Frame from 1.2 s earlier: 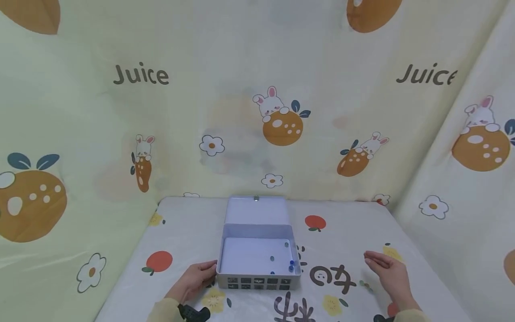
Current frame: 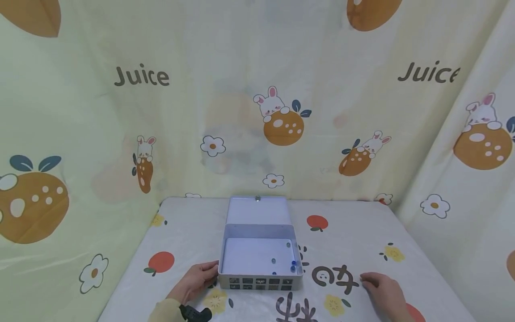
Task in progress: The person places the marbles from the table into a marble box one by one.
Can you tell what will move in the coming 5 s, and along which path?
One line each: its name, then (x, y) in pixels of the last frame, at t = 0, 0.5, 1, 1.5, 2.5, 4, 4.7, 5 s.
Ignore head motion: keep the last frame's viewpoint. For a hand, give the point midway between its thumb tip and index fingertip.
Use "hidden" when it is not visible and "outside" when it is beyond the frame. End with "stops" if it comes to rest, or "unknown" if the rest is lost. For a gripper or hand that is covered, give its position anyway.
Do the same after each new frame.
green glass marble: (362, 283) (373, 267) (330, 245) (283, 228) (280, 260) stops
green glass marble: (373, 291) (373, 291) (373, 291) (373, 291) (373, 291) (373, 291) (372, 289) (377, 276)
right hand: (368, 277) (379, 261) (337, 238) (293, 223) (301, 222) (377, 274) (378, 282) (382, 274)

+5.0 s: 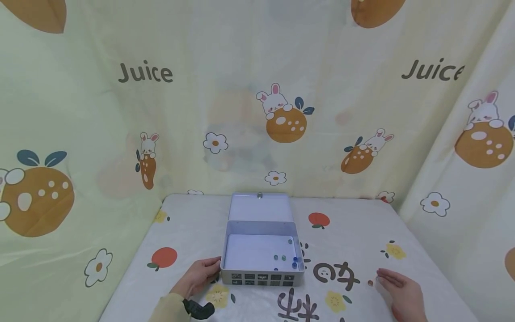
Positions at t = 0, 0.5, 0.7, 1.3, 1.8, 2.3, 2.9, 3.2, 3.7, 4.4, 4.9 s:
green glass marble: (378, 274) (345, 246) (315, 233) (284, 225) (288, 264) stops
dark glass marble: (370, 283) (370, 283) (370, 283) (370, 283) (370, 283) (370, 283) (370, 283) (370, 283) (369, 282) (358, 245) (292, 225)
right hand: (383, 271) (350, 239) (323, 228) (290, 220) (297, 218) (340, 221) (375, 253) (373, 273) (372, 275) (362, 239) (300, 220)

